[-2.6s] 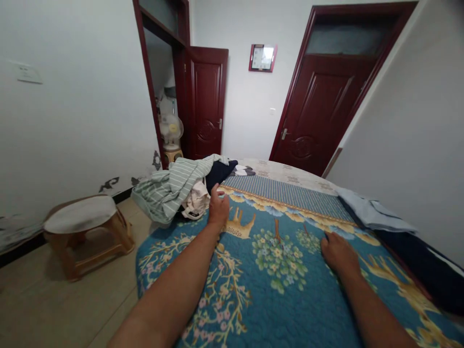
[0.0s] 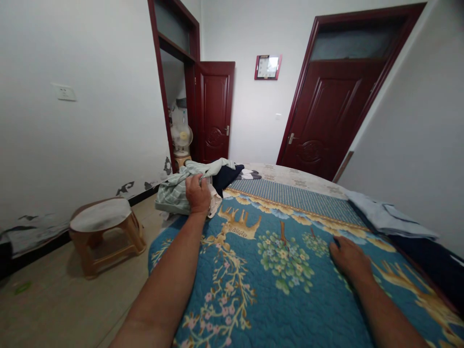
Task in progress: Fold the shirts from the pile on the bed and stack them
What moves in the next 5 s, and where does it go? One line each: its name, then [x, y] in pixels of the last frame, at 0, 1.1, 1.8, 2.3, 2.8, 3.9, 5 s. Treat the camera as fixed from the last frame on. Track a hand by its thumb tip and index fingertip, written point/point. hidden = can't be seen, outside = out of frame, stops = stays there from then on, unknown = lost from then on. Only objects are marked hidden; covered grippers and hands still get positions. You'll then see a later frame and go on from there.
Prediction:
green striped polo shirt: [188, 182] [250, 210] [264, 213] [248, 203] [264, 223] [292, 225] [286, 228]
left hand: [203, 179]/[203, 176] [232, 214]/[233, 210] [250, 216]/[248, 210] [280, 231]/[276, 235] [287, 271]/[295, 280] [246, 206]/[248, 208] [252, 210]/[249, 212]
right hand: [333, 243]/[334, 239] [285, 243]/[280, 240] [322, 230]/[322, 228] [291, 256]/[286, 249] [294, 232]/[291, 222] unknown

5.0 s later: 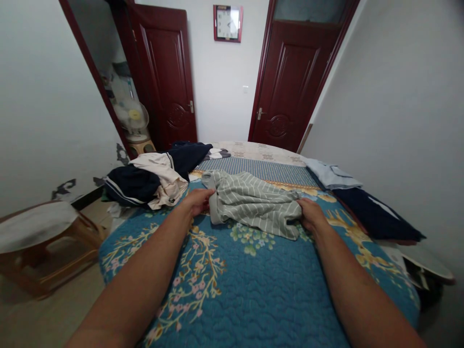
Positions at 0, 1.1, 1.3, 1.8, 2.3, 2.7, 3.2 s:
green striped polo shirt: [252, 201] [239, 197] [236, 194] [223, 198] [223, 198] [222, 198] [226, 194]
left hand: [219, 190]/[216, 193] [229, 218]/[233, 219] [202, 181]/[206, 180] [190, 175]/[191, 172] [186, 174]/[188, 172] [187, 174]/[190, 171] [174, 173]/[178, 170]
right hand: [292, 201]/[296, 200] [285, 200]/[287, 200] [273, 209]/[269, 204] [253, 211]/[247, 210] [260, 191]/[258, 194] [252, 195]/[247, 190] [291, 225]/[291, 223]

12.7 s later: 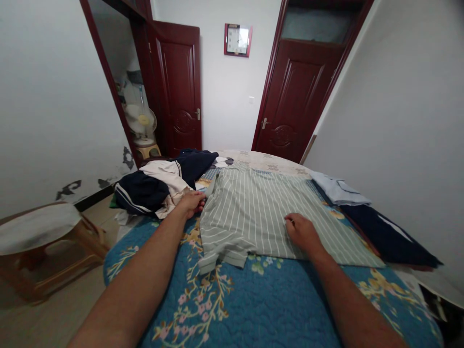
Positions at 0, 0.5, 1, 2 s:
left hand: [209, 195]/[206, 195] [197, 193]/[196, 193] [196, 197]/[196, 186] [201, 199]/[204, 186]
right hand: [289, 221]/[284, 221] [282, 227]/[278, 228] stops

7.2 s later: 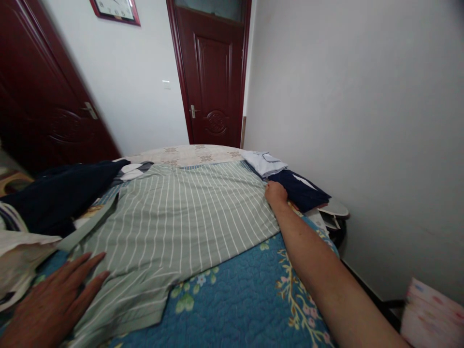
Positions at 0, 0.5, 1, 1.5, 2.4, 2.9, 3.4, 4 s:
green striped polo shirt: [185, 217] [188, 219] [188, 213] [183, 222] [182, 229] [185, 224] [184, 217] [178, 232]
right hand: [270, 186]/[269, 187] [255, 205]/[259, 201] [298, 219]/[298, 216] [307, 225]/[308, 220] [281, 233]/[277, 228] [295, 230]/[283, 220] [301, 219]/[293, 214] [314, 233]/[305, 231]

